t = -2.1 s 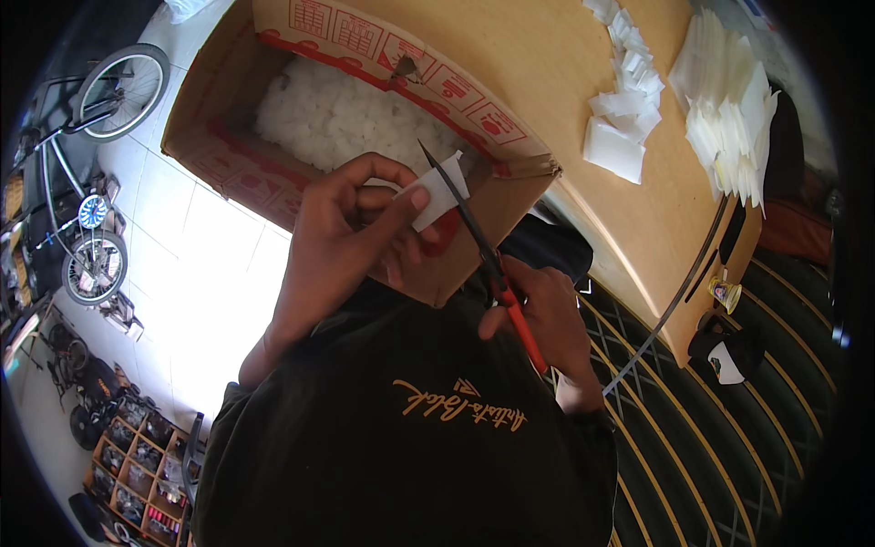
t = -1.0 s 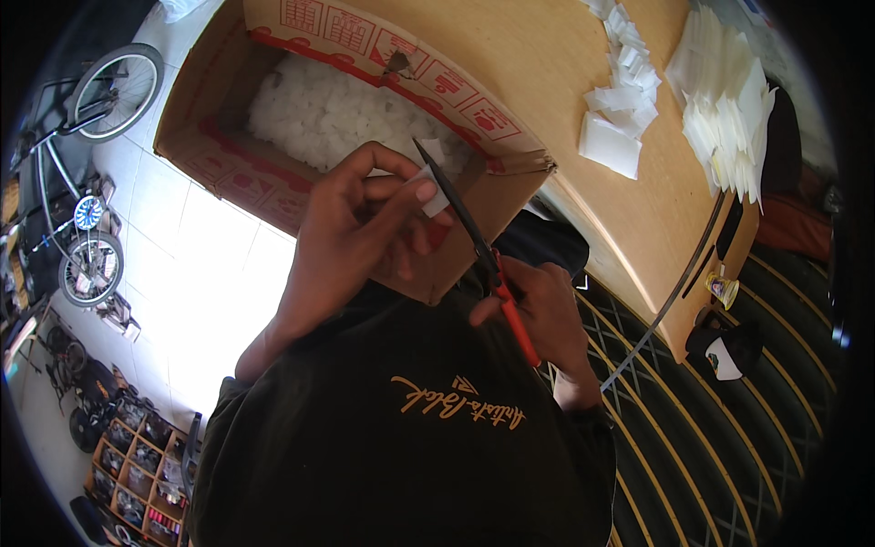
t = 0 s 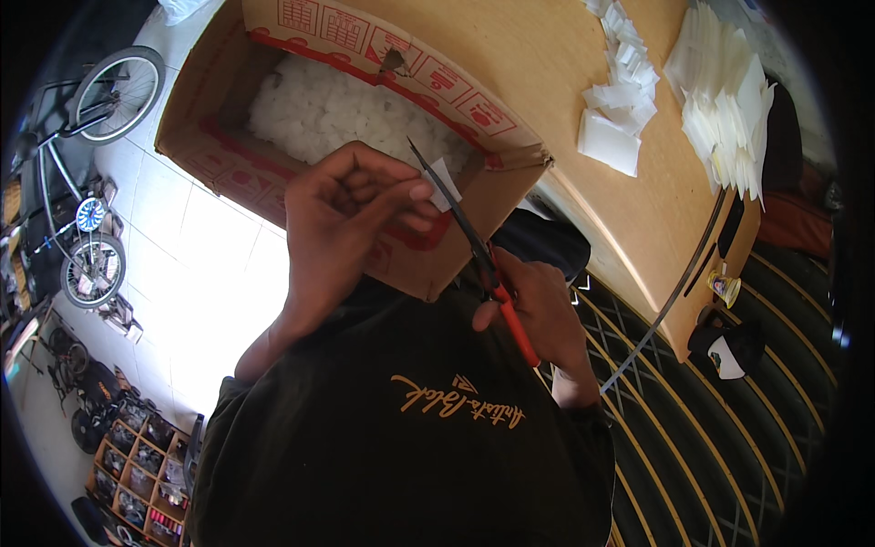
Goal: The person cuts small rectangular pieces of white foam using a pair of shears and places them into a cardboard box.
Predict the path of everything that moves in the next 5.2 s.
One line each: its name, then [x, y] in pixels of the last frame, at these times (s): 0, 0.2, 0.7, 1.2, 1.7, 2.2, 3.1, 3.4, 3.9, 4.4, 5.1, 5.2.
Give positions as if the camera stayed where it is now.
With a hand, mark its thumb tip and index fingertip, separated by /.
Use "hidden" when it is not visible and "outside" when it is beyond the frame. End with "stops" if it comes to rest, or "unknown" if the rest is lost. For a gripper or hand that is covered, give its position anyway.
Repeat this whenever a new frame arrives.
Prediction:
red-handled shears: [485, 257] [485, 255] [459, 259] [459, 253] [451, 254] [455, 253] [477, 261] [482, 265] stops
small white foam piece: hidden hidden hidden hidden [647, 117] [526, 41] [410, 193] [394, 174] [438, 188] [430, 191] [414, 178] [418, 176]
left hand: [421, 184]/[413, 177] [415, 186]/[407, 179] [311, 82]/[310, 64] [651, 105]/[658, 101] [655, 114]/[661, 111] [518, 25]/[518, 9] [401, 180]/[398, 173] [386, 166]/[379, 158] [418, 183]/[410, 169] [408, 197]/[397, 180] [398, 182]/[387, 159] [402, 179]/[393, 156]
right hand: [456, 324]/[486, 266] [460, 320]/[493, 280] [439, 350]/[460, 285] [436, 302]/[454, 277] [432, 298]/[450, 277] [429, 325]/[450, 272] [448, 324]/[491, 295] [452, 366]/[485, 277] [448, 339]/[488, 282] [453, 317]/[489, 291] [458, 372]/[482, 268] [457, 369]/[484, 268]

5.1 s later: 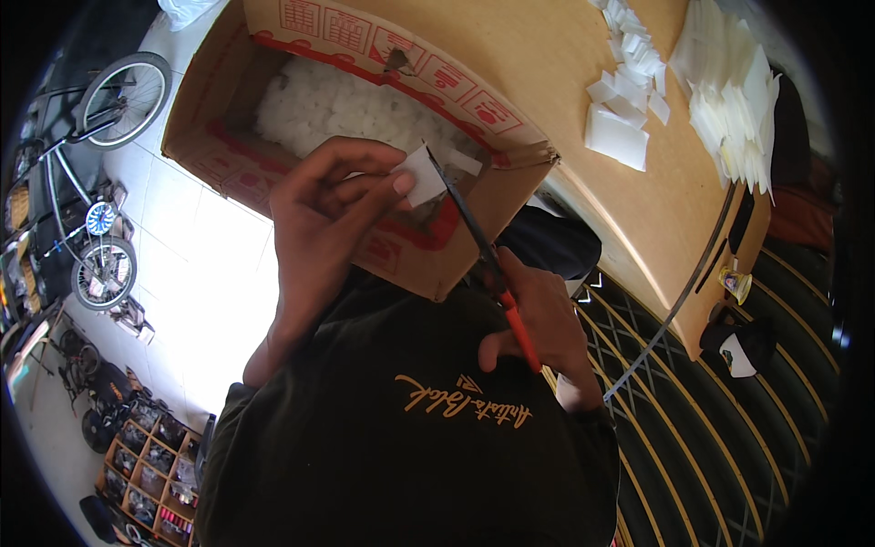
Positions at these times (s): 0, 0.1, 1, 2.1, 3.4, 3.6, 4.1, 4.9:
red-handled shears: [492, 263] [494, 263] [490, 258] [451, 251] [482, 264] [485, 264] [492, 259] [494, 260]
small white foam piece: [420, 178] [424, 175] [425, 201] hidden hidden hidden hidden hidden
small white foam piece: hidden hidden hidden hidden [431, 168] [437, 190] [420, 188] [448, 193]
left hand: [404, 181]/[392, 159] [408, 179]/[398, 156] [409, 187]/[400, 181] [646, 102]/[649, 95] [429, 159]/[423, 151] [437, 182]/[431, 173] [415, 185]/[411, 172] [431, 195]/[417, 171]
right hand: [467, 371]/[492, 266] [467, 368]/[494, 266] [471, 321]/[500, 287] [425, 305]/[456, 267] [452, 332]/[482, 277] [452, 330]/[486, 284] [461, 321]/[501, 291] [463, 329]/[501, 274]

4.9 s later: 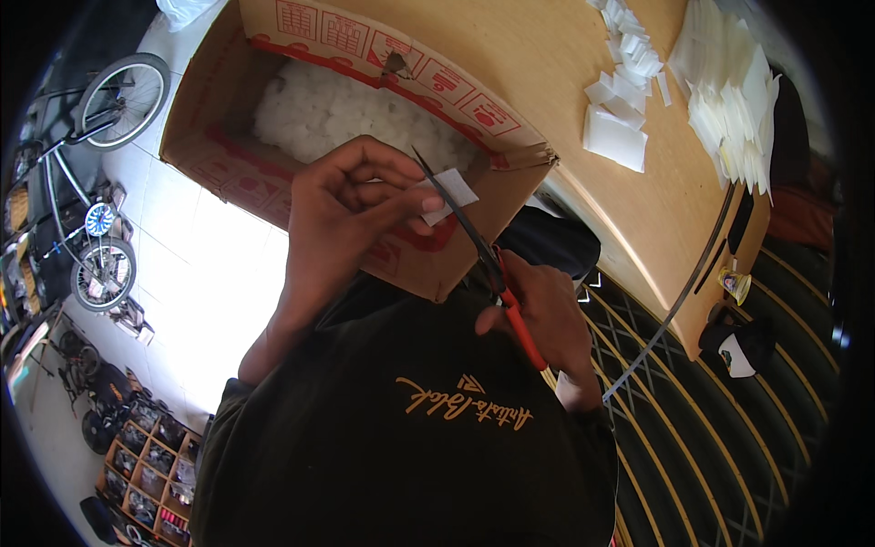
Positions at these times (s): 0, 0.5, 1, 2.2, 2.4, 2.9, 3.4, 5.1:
red-handled shears: [492, 263] [493, 262] [494, 264] [496, 253] [492, 253] [463, 252] [453, 242] [491, 256]
small white foam piece: [446, 196] [420, 199] [421, 182] [431, 195] hidden hidden hidden hidden
small white foam piece: [664, 89] [664, 89] [664, 89] [664, 89] [664, 89] [664, 89] [655, 87] [422, 176]
left hand: [428, 197]/[415, 173] [414, 191]/[402, 175] [406, 179]/[394, 164] [416, 181]/[415, 167] [361, 158]/[362, 146] [669, 43]/[664, 24] [636, 73]/[654, 82] [433, 169]/[425, 160]
right hand: [461, 331]/[500, 276] [464, 316]/[508, 287] [467, 364]/[495, 274] [469, 323]/[509, 287] [465, 346]/[487, 281] [435, 324]/[468, 271] [433, 294]/[449, 267] [455, 332]/[490, 273]

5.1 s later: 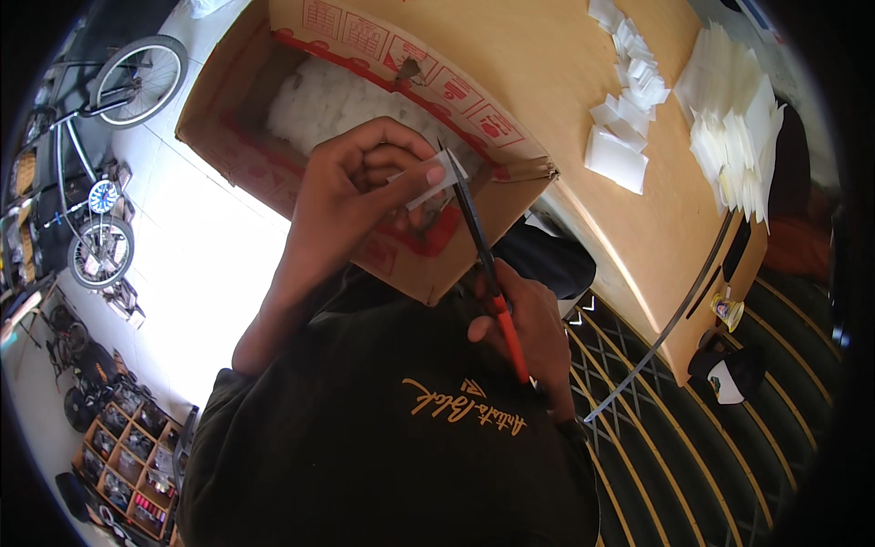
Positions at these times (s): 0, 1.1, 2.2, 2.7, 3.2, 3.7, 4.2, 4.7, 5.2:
red-handled shears: [488, 265] [493, 266] [490, 266] [492, 267] [489, 263] [466, 254] [458, 260] stops
small white foam piece: [428, 179] [416, 191] [410, 188] [444, 197] [427, 208] hidden hidden hidden hidden
small white foam piece: hidden hidden hidden hidden hidden hidden hidden [629, 111] [581, 82]
left hand: [439, 173]/[432, 166] [411, 185]/[411, 173] [396, 190]/[391, 170] [420, 192]/[413, 172] [406, 194]/[404, 179] outside [601, 116]/[631, 124] [627, 100]/[632, 96] [571, 67]/[576, 66]
right hand: [448, 336]/[486, 282] [460, 364]/[499, 284] [464, 359]/[500, 289] [458, 348]/[493, 266] [463, 333]/[502, 292] [436, 330]/[467, 279] [432, 304]/[456, 283] [436, 301]/[457, 279] [437, 300]/[452, 269]

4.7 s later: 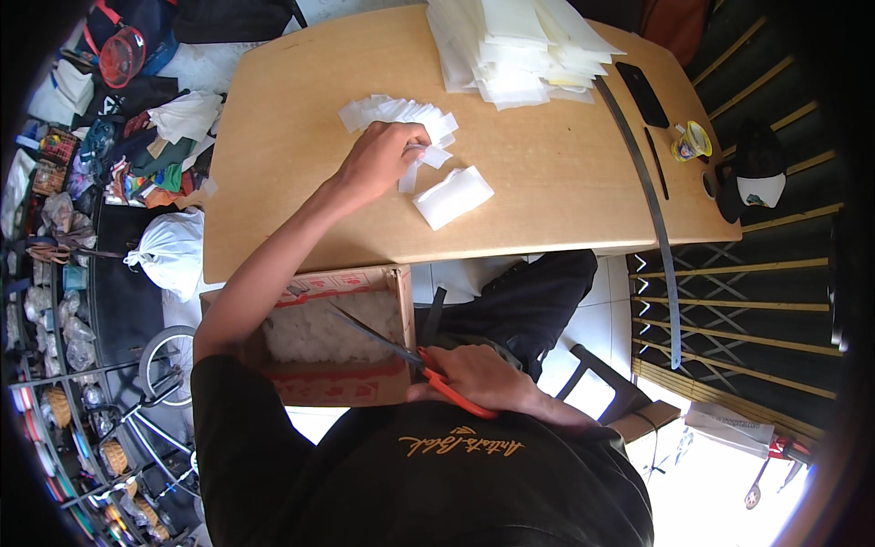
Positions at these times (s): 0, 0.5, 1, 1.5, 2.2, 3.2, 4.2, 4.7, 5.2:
red-handled shears: [416, 360] [417, 359] [416, 361] [419, 356] [435, 351] [440, 351] stops
small white foam piece: [432, 156] [397, 174] [383, 149] [284, 220] [354, 343] [347, 347] [344, 359] [350, 340] [350, 351]
left hand: [421, 154]/[423, 144] [381, 176]/[383, 170] [375, 150]/[374, 145] [287, 219]/[289, 217] [351, 340]/[356, 339] [342, 347]/[339, 340] [339, 358]/[339, 354] [348, 346]/[343, 341] [345, 351]/[344, 345]
right hand: [410, 397]/[438, 371] [409, 397]/[433, 367] [410, 394]/[438, 373] [418, 406]/[438, 369] [432, 410]/[456, 356] [458, 426]/[443, 339] [446, 403]/[468, 355] [451, 419]/[449, 347] [450, 405]/[464, 354]

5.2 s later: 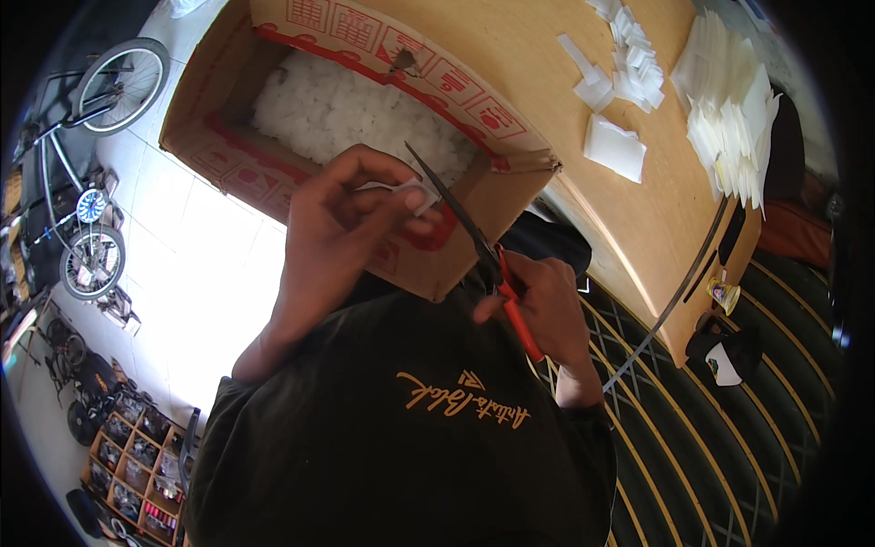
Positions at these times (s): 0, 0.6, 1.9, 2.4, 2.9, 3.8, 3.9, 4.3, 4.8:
red-handled shears: [489, 260] [490, 265] [458, 257] [466, 249] [482, 257] [498, 260] [496, 259] [495, 248] [494, 259]
small white foam piece: [418, 197] [444, 194] hidden hidden hidden hidden hidden hidden hidden
narrow white foam strip: [573, 52] [573, 52] [574, 69] [467, 81] [455, 195] [413, 187] [423, 184] [435, 194] [443, 191]
left hand: [417, 195]/[409, 181] [425, 201]/[417, 185] [557, 59]/[576, 54] [476, 87]/[461, 83] [446, 199]/[437, 209] [411, 196]/[415, 191] [413, 191]/[414, 180] [428, 198]/[421, 178] [419, 197]/[411, 168]
right hand: [463, 328]/[499, 279] [459, 352]/[494, 254] [432, 310]/[449, 266] [435, 318]/[464, 275] [449, 325]/[491, 274] [466, 351]/[504, 273] [464, 357]/[498, 260] [469, 319]/[508, 263] [466, 356]/[495, 250]

